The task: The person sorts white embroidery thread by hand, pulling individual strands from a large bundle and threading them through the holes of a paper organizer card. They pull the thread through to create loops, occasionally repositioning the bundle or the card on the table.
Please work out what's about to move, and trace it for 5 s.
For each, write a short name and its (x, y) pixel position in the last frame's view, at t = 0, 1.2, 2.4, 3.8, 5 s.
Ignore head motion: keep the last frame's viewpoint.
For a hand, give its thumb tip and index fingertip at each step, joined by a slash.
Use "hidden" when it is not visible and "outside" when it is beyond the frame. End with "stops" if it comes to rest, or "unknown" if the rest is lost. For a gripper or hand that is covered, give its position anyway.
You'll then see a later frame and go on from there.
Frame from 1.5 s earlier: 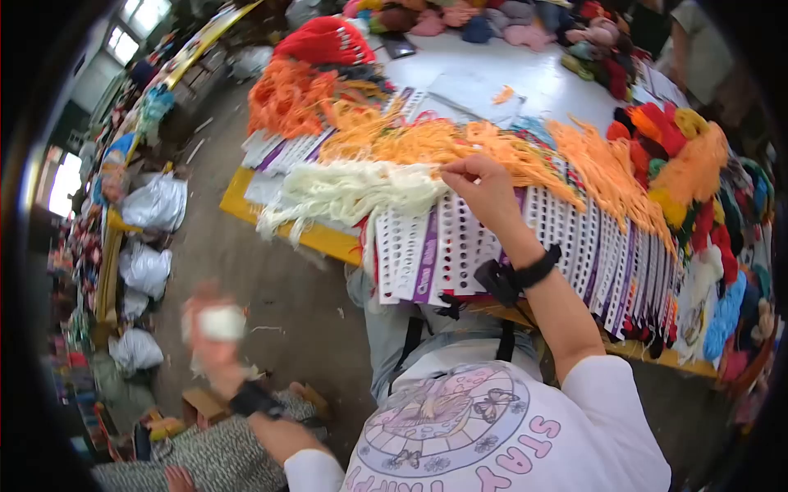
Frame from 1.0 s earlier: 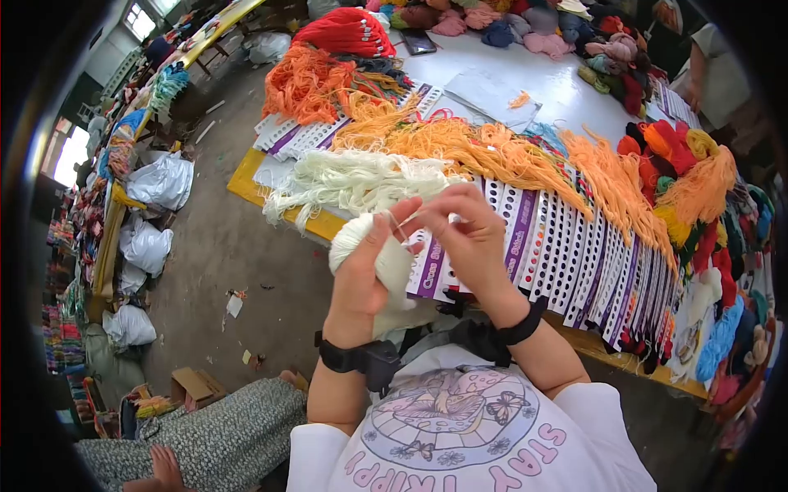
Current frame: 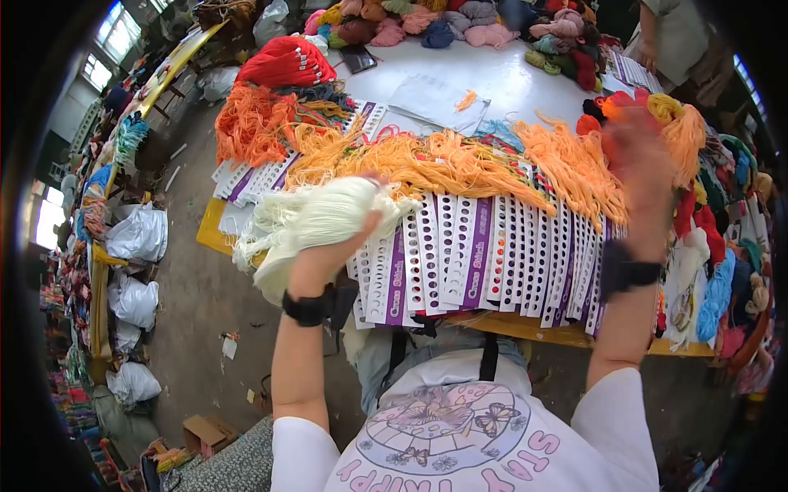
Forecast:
large white thread bundle: (326, 215) (350, 233) (365, 226) (317, 276) (333, 275)
left hand: (380, 214)/(386, 183) (390, 209)/(402, 208) (366, 185)/(374, 185) (324, 244)/(364, 228) (333, 244)/(368, 231)
right hand: (625, 133)/(617, 118) (435, 196)/(432, 185) (435, 197)/(432, 183) (358, 257)/(355, 255) (377, 249)/(374, 254)

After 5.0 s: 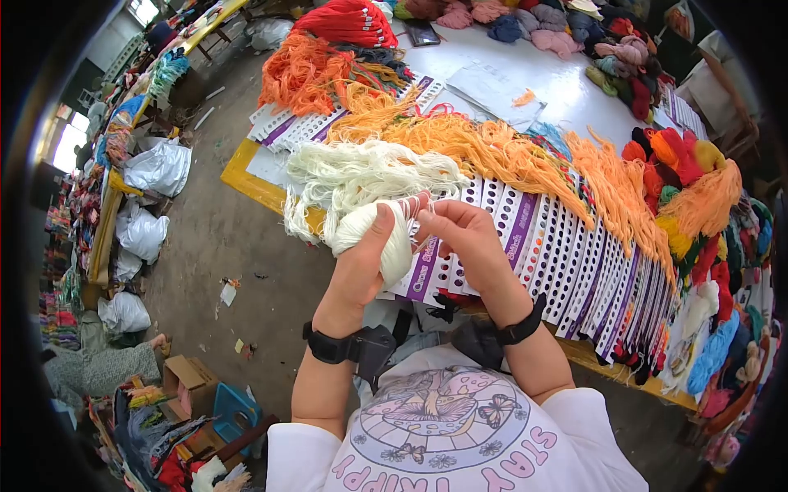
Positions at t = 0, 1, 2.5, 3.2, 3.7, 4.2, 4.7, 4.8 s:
left hand: (382, 201)/(418, 197) (387, 205)/(408, 203) (383, 191)/(421, 195) (387, 192)/(421, 194) (411, 203)/(424, 198) (409, 202)/(422, 199) (407, 195)/(417, 195) (403, 198)/(414, 197)

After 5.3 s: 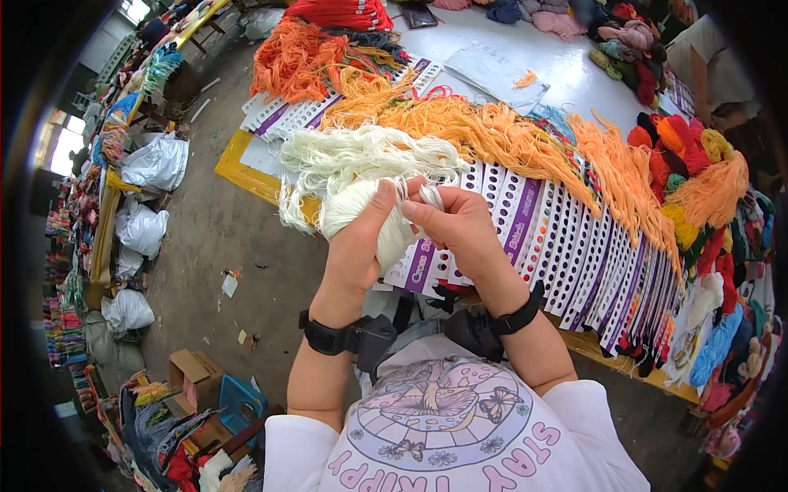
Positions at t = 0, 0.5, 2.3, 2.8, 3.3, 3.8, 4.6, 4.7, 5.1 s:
large white thread bundle: (364, 215) (364, 218) (287, 248) (406, 169) (406, 170) (410, 166) (416, 167) (393, 165) (395, 164)
thin bunch of white thread strands: hidden hidden (622, 213) (572, 148) (565, 152) (566, 152) (572, 155) (564, 155) (563, 157)
left hand: (383, 181)/(407, 178) (392, 189)/(412, 183) (156, 249)/(158, 240) (508, 166)/(511, 161) (494, 164)/(493, 167) (487, 164)/(488, 173) (479, 170)/(474, 180) (443, 168)/(440, 172) (459, 160)/(458, 164)
right hand: (409, 206)/(404, 199) (412, 204)/(407, 202) (749, 227)/(750, 230) (538, 142)/(502, 156) (507, 166)/(510, 168) (508, 168)/(511, 172) (516, 164)/(514, 169) (512, 165)/(512, 171) (513, 164)/(508, 168)

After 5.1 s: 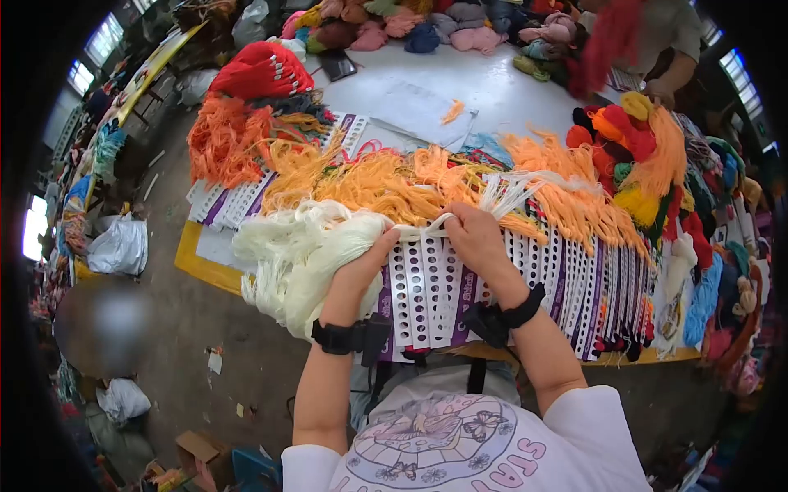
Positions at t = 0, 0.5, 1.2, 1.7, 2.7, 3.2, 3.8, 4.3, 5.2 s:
large white thread bundle: (335, 252) (367, 251) (262, 219) (355, 247) (318, 323) (315, 322) (320, 312) (323, 307) (329, 310)
thin bunch of white thread strands: (499, 197) (510, 189) (398, 225) (415, 228) hidden hidden hidden hidden hidden
left hand: (394, 234)/(395, 236) (436, 264)/(428, 258) (234, 185)/(238, 175) (409, 232)/(408, 226) (317, 288)/(364, 266) (337, 290)/(358, 275) (335, 273)/(361, 264) (344, 272)/(369, 261) (328, 264)/(368, 264)
right hand: (450, 218)/(446, 222) (442, 234)/(438, 223) (444, 218)/(446, 215) (429, 231)/(430, 226) (357, 305)/(354, 301) (378, 288)/(372, 294) (383, 287)/(378, 291) (390, 278)/(381, 283) (377, 285)/(373, 278)

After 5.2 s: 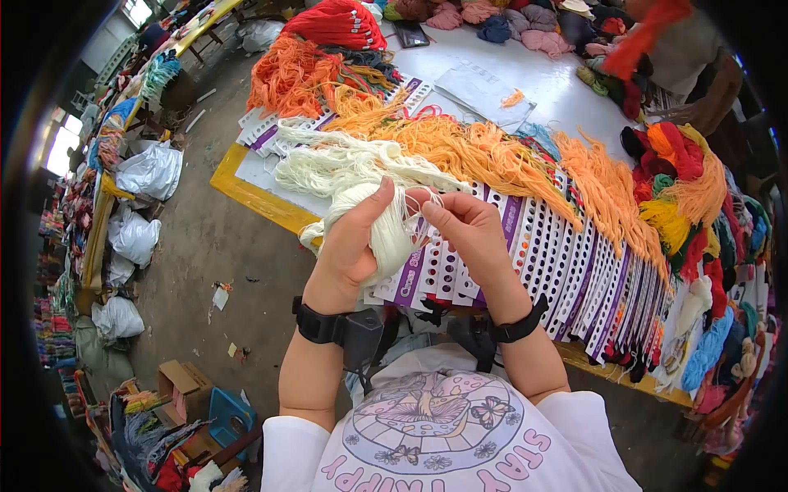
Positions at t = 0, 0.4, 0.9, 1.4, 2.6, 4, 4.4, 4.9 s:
left hand: (384, 178)/(421, 190) (388, 179)/(423, 189) (394, 182)/(424, 192) (392, 182)/(426, 191) (384, 182)/(412, 186) (405, 194)/(417, 190) (396, 194)/(402, 193) (394, 189)/(400, 187)
right hand: (426, 209)/(421, 206) (421, 219)/(414, 212) (441, 218)/(432, 210) (432, 213)/(427, 211) (444, 198)/(436, 210) (421, 208)/(417, 210) (430, 209)/(421, 211) (413, 211)/(410, 210)

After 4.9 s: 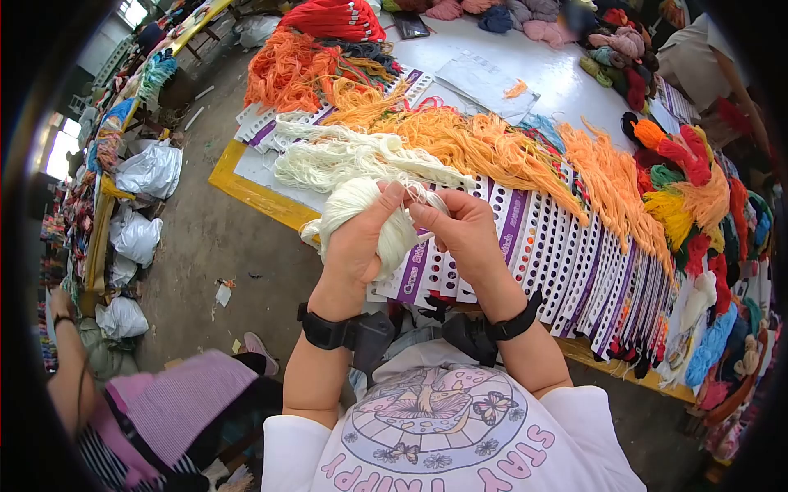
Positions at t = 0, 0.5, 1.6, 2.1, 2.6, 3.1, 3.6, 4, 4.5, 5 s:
left hand: (395, 185)/(401, 184) (380, 183)/(397, 185) (388, 187)/(403, 184) (404, 191)/(426, 186) (408, 191)/(418, 181) (409, 190)/(419, 180) (404, 190)/(416, 184) (402, 187)/(420, 187) (408, 195)/(421, 187) (383, 183)/(414, 188)
right hand: (415, 208)/(412, 207) (437, 193)/(421, 195) (420, 213)/(415, 209) (432, 212)/(425, 206) (437, 207)/(429, 206) (435, 206)/(430, 204) (430, 208)/(427, 208) (426, 209)/(421, 211) (434, 205)/(428, 208) (424, 213)/(418, 216)

